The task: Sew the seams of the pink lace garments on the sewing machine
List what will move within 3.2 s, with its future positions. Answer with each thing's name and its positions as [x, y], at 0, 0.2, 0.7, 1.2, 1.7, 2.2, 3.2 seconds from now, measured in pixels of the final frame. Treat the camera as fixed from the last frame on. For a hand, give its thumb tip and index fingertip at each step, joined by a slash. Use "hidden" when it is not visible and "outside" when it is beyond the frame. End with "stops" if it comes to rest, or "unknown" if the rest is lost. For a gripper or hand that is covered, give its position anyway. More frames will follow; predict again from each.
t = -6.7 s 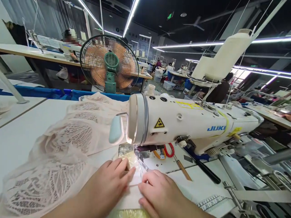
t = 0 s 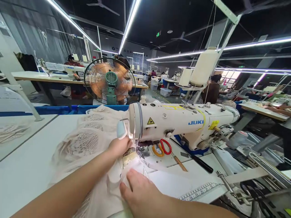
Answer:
pale pink lace garment: [98, 182] [98, 181] [90, 170] [88, 171] [89, 169] [88, 169] [91, 163]
left hand: [129, 140]/[128, 144] [126, 147]/[126, 150] [124, 171]/[133, 167] [129, 173]/[136, 166] [131, 170]/[137, 159] [132, 170]/[137, 159] [130, 170]/[139, 168]
right hand: [123, 192]/[121, 184] [127, 187]/[126, 186] [138, 184]/[136, 185] [135, 198]/[137, 197] [138, 192]/[137, 189] [141, 199]/[140, 183] [142, 189]/[142, 176]

